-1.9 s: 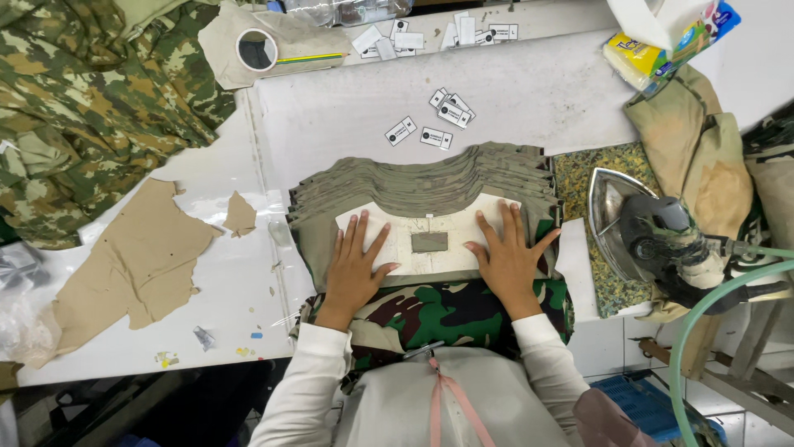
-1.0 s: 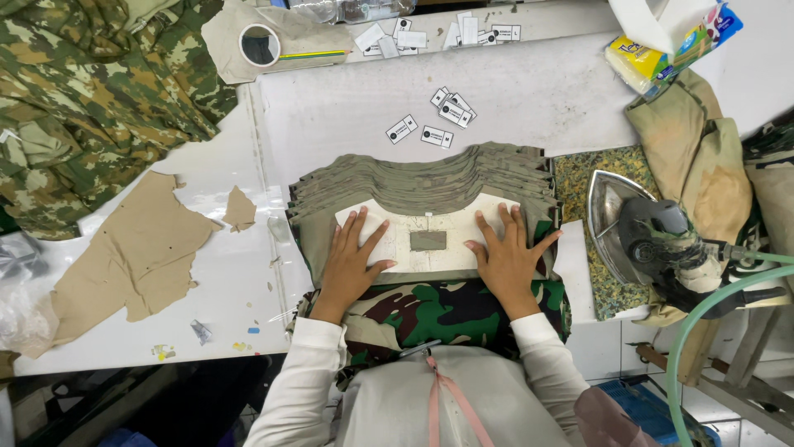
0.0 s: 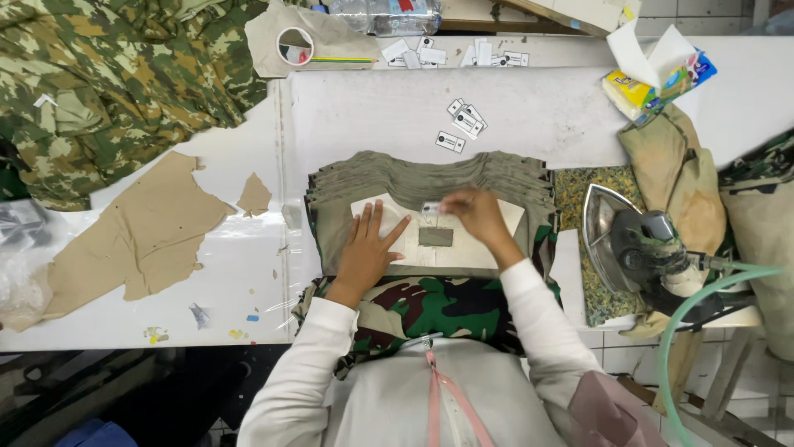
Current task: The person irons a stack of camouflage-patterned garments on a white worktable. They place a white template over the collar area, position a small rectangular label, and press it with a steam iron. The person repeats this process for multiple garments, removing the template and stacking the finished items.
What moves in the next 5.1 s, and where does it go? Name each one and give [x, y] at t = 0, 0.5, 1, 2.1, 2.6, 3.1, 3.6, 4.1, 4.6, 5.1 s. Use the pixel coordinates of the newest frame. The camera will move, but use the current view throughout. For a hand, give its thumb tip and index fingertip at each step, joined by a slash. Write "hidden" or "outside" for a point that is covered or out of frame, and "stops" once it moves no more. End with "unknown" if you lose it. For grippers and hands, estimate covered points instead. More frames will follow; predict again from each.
white collar template with rectangular cutout: [435, 233] [435, 233] [435, 233] [435, 233] [435, 233] [409, 228] [333, 145] stops
steam iron with green hose: [639, 246] [639, 246] [639, 246] [474, 236] [463, 235] [507, 238] [521, 228] [618, 249] stops
small white printed label: [435, 207] [434, 240] [439, 240] [429, 238] [432, 239] stops
left hand: [403, 257]/[410, 216] [403, 259]/[423, 239] [405, 259]/[425, 239] [401, 257]/[422, 239] [411, 253]/[406, 216] [346, 241]/[290, 211] [300, 188]/[266, 187] [390, 355]/[378, 341] [355, 338]/[372, 332] [386, 339]/[390, 340]
right hand: [443, 208]/[442, 206] [444, 238]/[456, 222] [463, 232]/[486, 214] [452, 254]/[469, 216] [442, 236]/[455, 213] [506, 239]/[530, 225] [514, 218]/[536, 205] [599, 247]/[624, 219] [471, 345]/[477, 343] [411, 354]/[424, 325]

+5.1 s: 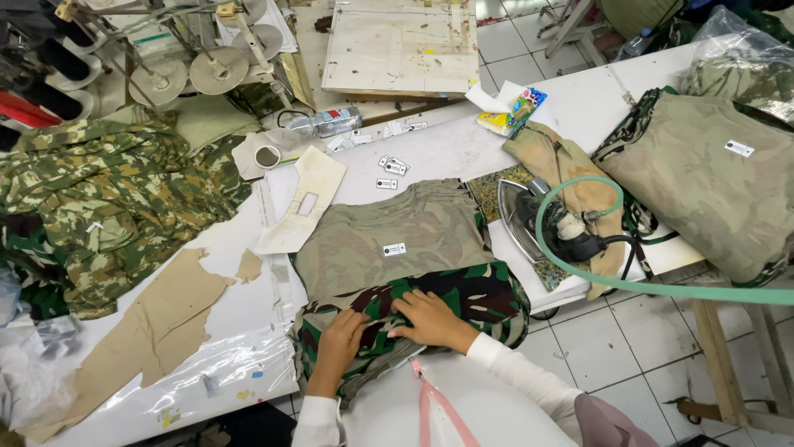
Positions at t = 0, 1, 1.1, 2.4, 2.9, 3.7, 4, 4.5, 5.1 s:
white collar template with rectangular cutout: [305, 202] [305, 202] [305, 202] [305, 202] [305, 202] [304, 205] [298, 172] [383, 238] [386, 242]
camouflage garment panel: [409, 313] [416, 312] [416, 312] [387, 240] [391, 242] [382, 241] stops
left hand: [364, 322]/[367, 323] [342, 341]/[349, 338] [342, 340]/[354, 340] [396, 241]/[400, 226] [349, 255]/[343, 234] [279, 247]/[258, 262] [276, 202]/[268, 192] [339, 254]/[315, 239] [367, 264]/[354, 239]
right hand: [389, 335]/[397, 311] [483, 319]/[480, 311] [484, 318]/[479, 314] [429, 214]/[432, 205] [457, 232]/[465, 228] [422, 229]/[420, 206] [427, 218]/[431, 196] [429, 230]/[432, 209] [413, 240]/[419, 218]

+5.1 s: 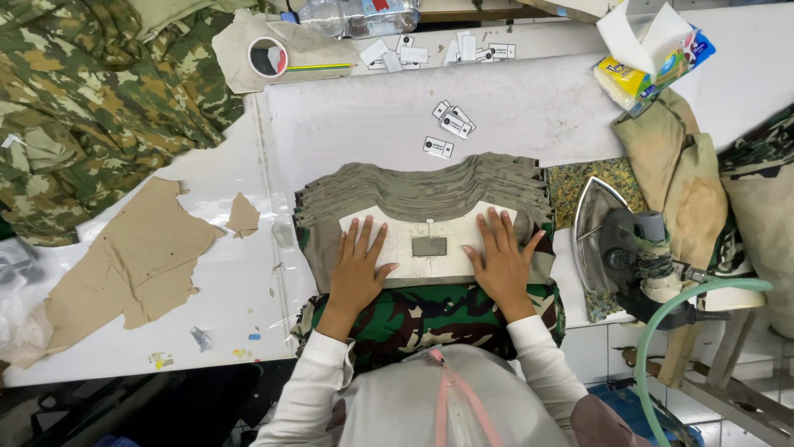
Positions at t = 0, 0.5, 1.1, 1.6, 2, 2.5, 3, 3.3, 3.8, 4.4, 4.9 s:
small white printed label: [438, 148] [438, 148] [438, 148] [438, 148] [438, 148] hidden hidden hidden [416, 158] [421, 159] [424, 157]
right hand: [464, 247]/[478, 217] [459, 249]/[479, 216] [461, 251]/[481, 220] [461, 254]/[481, 221] [459, 217]/[473, 206] [430, 157]/[425, 146] [407, 152]/[391, 136] [426, 160]/[410, 141] [416, 156]/[418, 158] [423, 165]/[426, 154] [425, 161]/[429, 154]

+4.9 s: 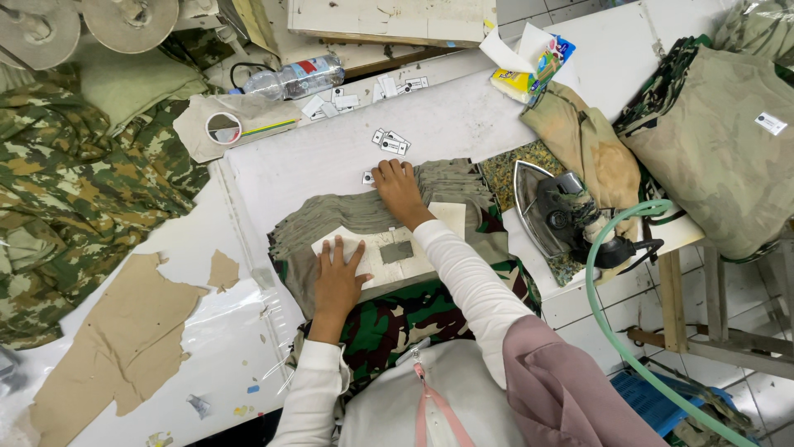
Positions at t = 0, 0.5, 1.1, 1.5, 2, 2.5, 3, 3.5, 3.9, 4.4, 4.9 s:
steam iron with green hose: [558, 210] [558, 210] [558, 210] [558, 210] [558, 210] [558, 210] [558, 210] [557, 214] [523, 219] [429, 248] [419, 250]
small white printed label: [373, 178] [374, 178] [410, 188] [467, 227] [425, 248] [395, 258] [395, 258] [398, 257] [397, 257] [388, 259] hidden
left hand: [372, 274]/[361, 243] [372, 273]/[361, 244] [373, 276]/[363, 246] [373, 279]/[363, 248] [371, 279]/[371, 253] [372, 281]/[383, 257] [372, 281]/[383, 257] [374, 281]/[385, 258] [373, 279]/[384, 257] [372, 278]/[383, 254] [348, 267]/[315, 252]
right hand: [375, 181]/[377, 173] [375, 180]/[369, 167] [407, 187]/[407, 185] [467, 224]/[465, 218] [429, 245]/[430, 243] [403, 255]/[413, 240] [402, 255]/[415, 239] [551, 199]/[587, 163] [519, 213]/[533, 186] [417, 251]/[421, 231] [404, 254]/[409, 235]

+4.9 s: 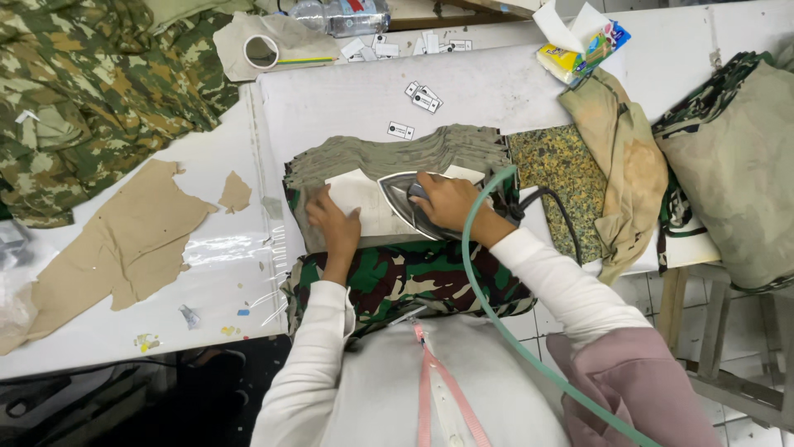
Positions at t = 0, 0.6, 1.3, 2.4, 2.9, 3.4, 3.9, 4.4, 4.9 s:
white collar template with rectangular cutout: [399, 205] [289, 201] [316, 115] stops
steam iron with green hose: [431, 205] [441, 221] [582, 194] stops
camouflage garment panel: hidden hidden [422, 278] [426, 284] [423, 281] [421, 283] [422, 284] [425, 283] [420, 230]
left hand: [357, 210]/[329, 188] [243, 242]/[199, 242] [276, 167]/[250, 169] [372, 332]/[372, 312] [353, 311]/[361, 303] [337, 306]/[347, 296] [350, 292]/[356, 288] [365, 300]/[352, 291] [340, 217]/[351, 219]
right hand: [416, 202]/[424, 185] [426, 227]/[426, 201] [576, 178]/[605, 142] [500, 288]/[500, 298] [503, 297]/[492, 294] [493, 297]/[509, 298] [488, 303]/[513, 295] [501, 301]/[511, 304] [500, 209]/[501, 204]

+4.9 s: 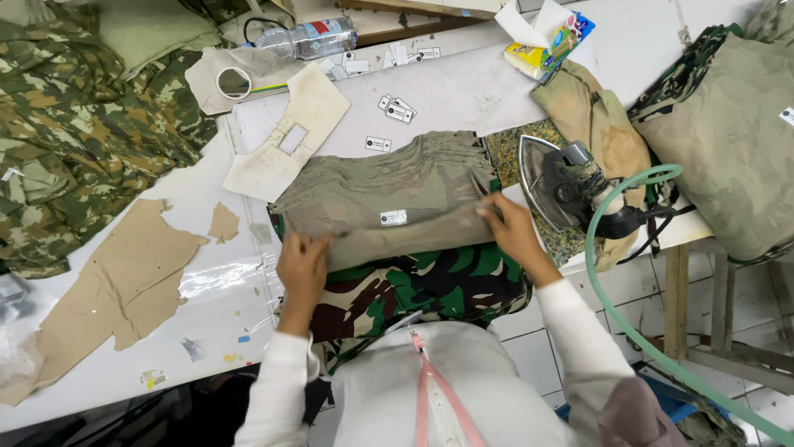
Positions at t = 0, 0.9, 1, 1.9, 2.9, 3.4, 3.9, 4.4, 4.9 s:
white collar template with rectangular cutout: [290, 138] [290, 138] [290, 138] [387, 213] stops
small white printed label: [377, 144] [377, 144] [377, 144] [377, 144] [377, 144] [377, 144] [377, 144] [377, 142] [431, 198]
camouflage garment panel: [402, 242] [385, 219] stops
left hand: [322, 239]/[333, 240] [291, 208]/[260, 192] [266, 204]/[231, 202] [332, 217]/[317, 213] [364, 235]/[351, 202] [364, 236]/[352, 203] [366, 237]/[354, 203] [368, 238]/[364, 208] [365, 237]/[362, 207]
right hand: [479, 213]/[480, 208] [429, 188]/[441, 159] [424, 193]/[434, 161] [481, 173]/[488, 153] [421, 210]/[429, 183] [420, 211]/[429, 183] [423, 214]/[432, 185] [382, 147]/[388, 131] [431, 196]/[432, 193]

